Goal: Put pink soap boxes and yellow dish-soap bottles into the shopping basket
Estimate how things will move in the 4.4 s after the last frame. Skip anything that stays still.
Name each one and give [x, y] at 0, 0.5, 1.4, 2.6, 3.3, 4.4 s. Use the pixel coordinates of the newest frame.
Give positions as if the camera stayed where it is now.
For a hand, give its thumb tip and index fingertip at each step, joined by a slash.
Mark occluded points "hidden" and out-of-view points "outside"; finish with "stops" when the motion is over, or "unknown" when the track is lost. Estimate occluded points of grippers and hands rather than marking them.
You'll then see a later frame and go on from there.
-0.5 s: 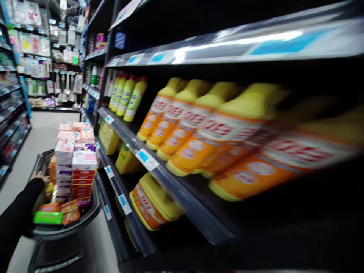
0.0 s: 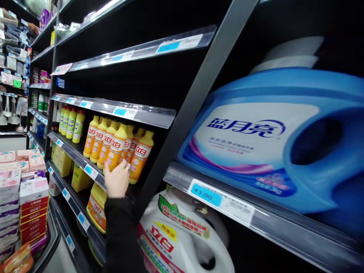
yellow dish-soap bottle with orange label: [117, 148] [139, 155] outside outside outside outside
right hand: [108, 163]/[118, 161] [102, 167]/[113, 159] outside unknown

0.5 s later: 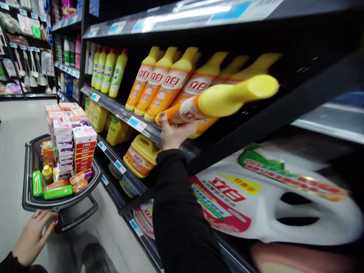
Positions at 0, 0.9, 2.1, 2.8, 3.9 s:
yellow dish-soap bottle with orange label: [202, 106] [182, 221] [76, 226] [83, 257] [87, 262]
left hand: [55, 222]/[59, 217] [66, 252]/[69, 229] outside outside unknown
right hand: [163, 112]/[178, 104] outside outside [85, 251]/[79, 241] outside

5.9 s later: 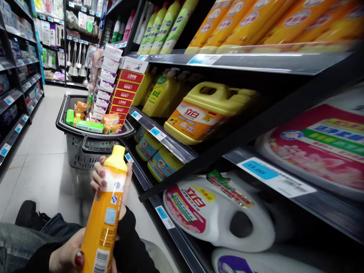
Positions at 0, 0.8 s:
left hand: [79, 260]/[112, 239] [79, 233]/[102, 221]
right hand: [130, 159]/[106, 161] [113, 154]/[100, 160]

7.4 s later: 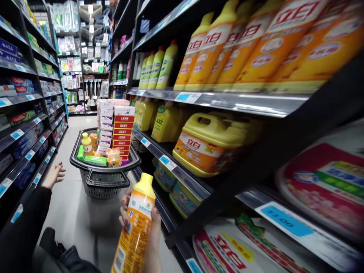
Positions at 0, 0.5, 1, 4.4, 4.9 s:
yellow dish-soap bottle with orange label: [135, 227] [131, 207] hidden [142, 223] [165, 221]
left hand: [62, 166]/[65, 168] [77, 151]/[79, 152] [77, 152]/[79, 153] unknown
right hand: [152, 204]/[130, 194] [137, 190]/[125, 191] unknown

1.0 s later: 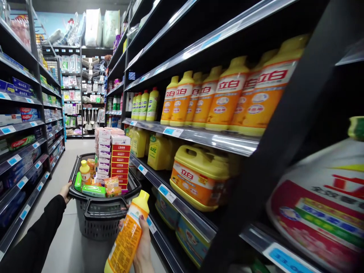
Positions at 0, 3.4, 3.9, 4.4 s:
dark gray shopping basket: [104, 205] hidden hidden outside

